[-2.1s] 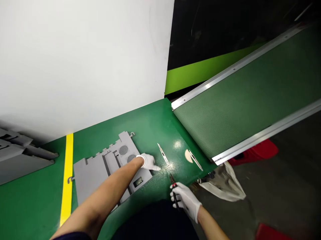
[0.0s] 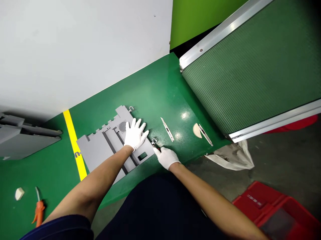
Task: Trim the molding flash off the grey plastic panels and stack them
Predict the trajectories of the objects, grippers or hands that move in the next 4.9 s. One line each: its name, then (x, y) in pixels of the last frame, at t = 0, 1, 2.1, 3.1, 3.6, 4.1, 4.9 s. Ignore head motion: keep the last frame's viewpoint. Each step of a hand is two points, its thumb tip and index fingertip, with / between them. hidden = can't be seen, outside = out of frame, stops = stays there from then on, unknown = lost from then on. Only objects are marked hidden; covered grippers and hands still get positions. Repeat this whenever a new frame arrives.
black-handled cutting pliers: (157, 147) (156, 147) (157, 147) (158, 146) (152, 135) (132, 116) (133, 117)
left hand: (148, 132)/(145, 124) (160, 143)/(154, 142) (161, 142)/(152, 141) (157, 132)/(152, 132) (121, 106)/(121, 103) (115, 112)/(117, 107) (116, 113)/(120, 109)
right hand: (155, 148)/(160, 154) (156, 148)/(160, 154) (156, 149)/(160, 154) (157, 148)/(161, 153) (151, 135)/(154, 143) (131, 117)/(138, 125) (131, 116)/(138, 124)

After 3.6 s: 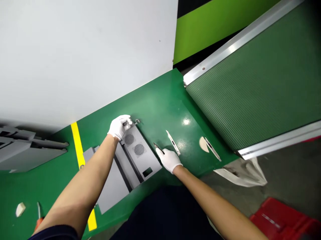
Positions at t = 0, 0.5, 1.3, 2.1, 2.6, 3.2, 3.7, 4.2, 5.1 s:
grey plastic panel with vents: (121, 165) (120, 161) (120, 158) stops
black-handled cutting pliers: (158, 149) (138, 129) stops
left hand: (128, 120)/(129, 117) (122, 125)/(124, 120) (123, 126)/(126, 121) (119, 122)/(124, 118) (139, 122)/(139, 123) (139, 122)/(137, 124) (140, 126)/(137, 124) stops
right hand: (157, 148)/(161, 156) (138, 130)/(143, 137) (137, 129)/(143, 137) (136, 127)/(142, 135) stops

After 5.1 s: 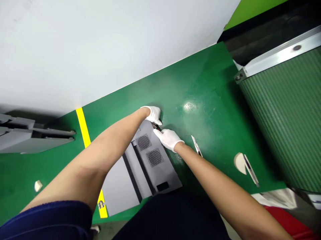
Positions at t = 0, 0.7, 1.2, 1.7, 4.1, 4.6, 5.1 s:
black-handled cutting pliers: (157, 129) (158, 128) (157, 128) hidden (224, 208) (214, 202) (205, 197)
left hand: (162, 126)/(154, 124) (162, 124)/(155, 124) (163, 123)/(156, 124) (143, 82)/(145, 91) unknown
right hand: (154, 130)/(159, 138) (158, 133)/(156, 129) (157, 133)/(154, 129) unknown

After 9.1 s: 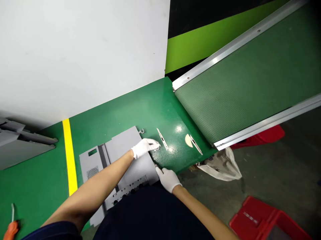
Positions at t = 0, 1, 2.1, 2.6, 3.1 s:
black-handled cutting pliers: (159, 168) (142, 139) (140, 137) stops
left hand: (160, 148)/(158, 149) (126, 127)/(129, 127) (145, 134)/(140, 134) (144, 130)/(139, 132) (145, 130)/(140, 132)
right hand: (158, 170)/(159, 171) (141, 138)/(146, 147) unknown

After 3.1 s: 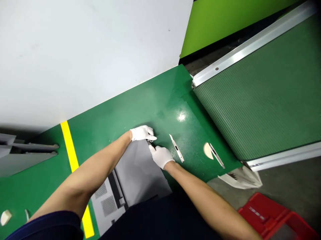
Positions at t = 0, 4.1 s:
grey plastic panel with vents: (129, 184) (120, 222)
black-handled cutting pliers: (151, 145) (187, 158)
white utility knife: (177, 149) outside
left hand: (158, 139)/(151, 141) (35, 194)/(37, 185)
right hand: (152, 151)/(151, 148) outside

